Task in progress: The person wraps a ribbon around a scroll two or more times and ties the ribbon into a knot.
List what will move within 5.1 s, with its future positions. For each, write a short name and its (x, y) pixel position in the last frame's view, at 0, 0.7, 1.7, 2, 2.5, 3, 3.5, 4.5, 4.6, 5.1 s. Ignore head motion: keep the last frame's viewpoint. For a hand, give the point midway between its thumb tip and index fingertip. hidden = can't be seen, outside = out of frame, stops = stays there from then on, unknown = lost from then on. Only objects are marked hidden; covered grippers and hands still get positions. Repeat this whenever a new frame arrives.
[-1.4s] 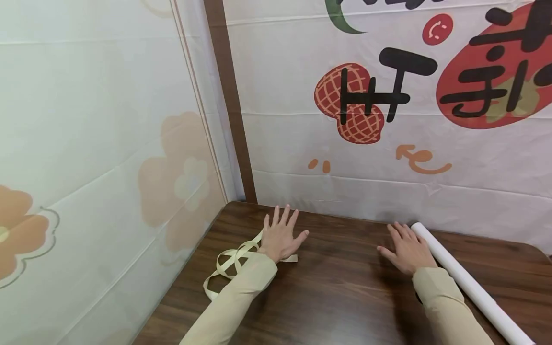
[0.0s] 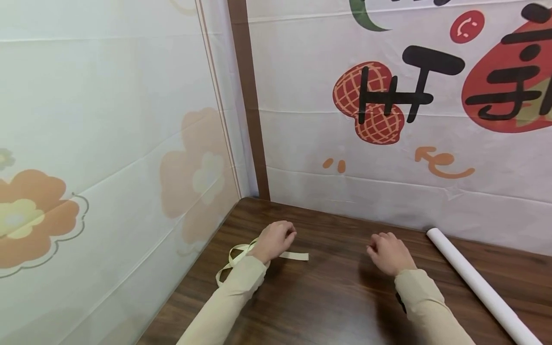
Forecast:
cream satin ribbon: (242, 255) (255, 268) (247, 254) (247, 253) (247, 254) (249, 254) (251, 257) (283, 268) stops
left hand: (284, 233) (260, 235) (284, 257) (283, 258) (282, 261) (278, 265) (279, 265) (273, 267) stops
right hand: (358, 249) (319, 255) (293, 256) (292, 260) (288, 261) (297, 260) (305, 259) (330, 268) (332, 268) (347, 273)

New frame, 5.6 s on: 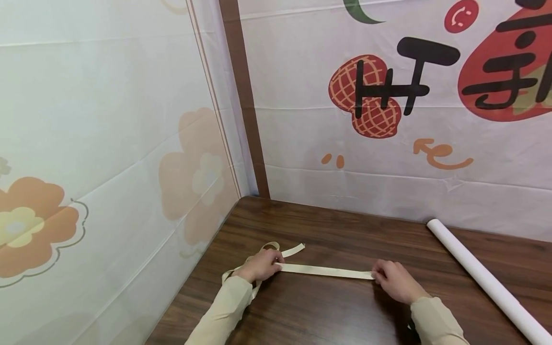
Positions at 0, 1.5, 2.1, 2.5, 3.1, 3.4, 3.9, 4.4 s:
cream satin ribbon: (287, 267) (291, 269) (293, 274) (297, 274) (306, 276) (309, 277) (314, 279) (319, 280)
left hand: (270, 266) (255, 262) (249, 264) (251, 263) (255, 261) (254, 262) stops
right hand: (361, 275) (396, 285) (414, 294) (421, 297) (441, 303) (450, 307) (460, 311) (474, 317)

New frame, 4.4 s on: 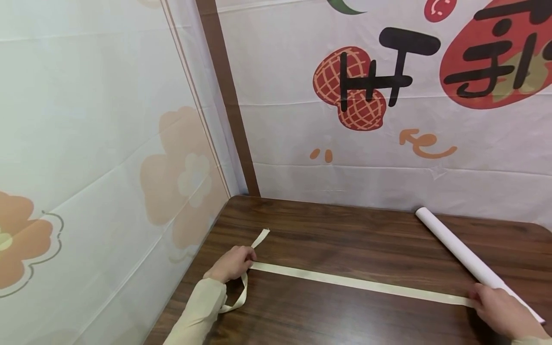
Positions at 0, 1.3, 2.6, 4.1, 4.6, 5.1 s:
cream satin ribbon: (312, 276) (321, 277) stops
white rolled paper scroll: (469, 260) (469, 260) (469, 260) hidden hidden (461, 247)
left hand: (242, 262) (233, 259) (227, 260) stops
right hand: (462, 302) (480, 302) (482, 299) unknown

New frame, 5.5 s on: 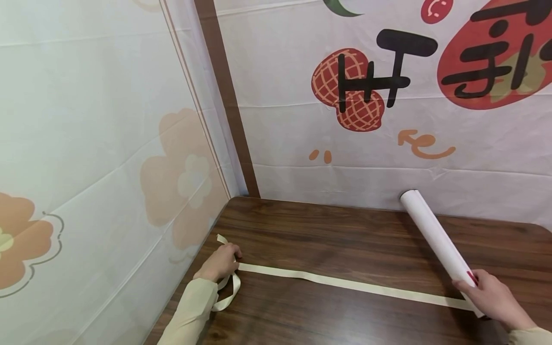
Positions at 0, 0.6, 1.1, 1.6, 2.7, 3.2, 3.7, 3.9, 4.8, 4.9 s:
white rolled paper scroll: (441, 244) (417, 249) (390, 257) (371, 269) (353, 280) (345, 281) (337, 282) stops
right hand: (449, 279) (424, 278) (395, 285) (374, 298) (350, 316) (337, 312) (324, 306) (322, 306) (317, 308) (317, 308)

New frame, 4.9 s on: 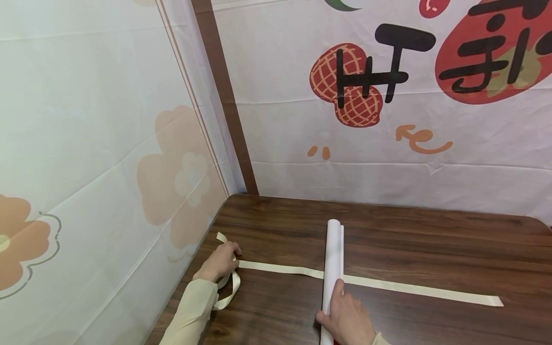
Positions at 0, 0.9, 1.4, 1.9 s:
right hand: (318, 304) (326, 296) (370, 297) (433, 291)

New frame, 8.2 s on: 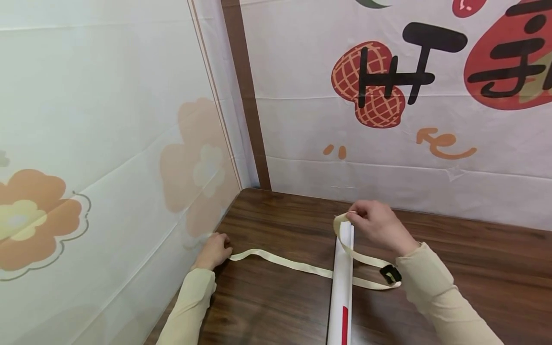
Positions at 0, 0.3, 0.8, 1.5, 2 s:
cream satin ribbon: (364, 284) (362, 283) (329, 273) (324, 272) (322, 272)
right hand: (337, 217) (316, 206) (283, 180) (273, 165) (274, 176)

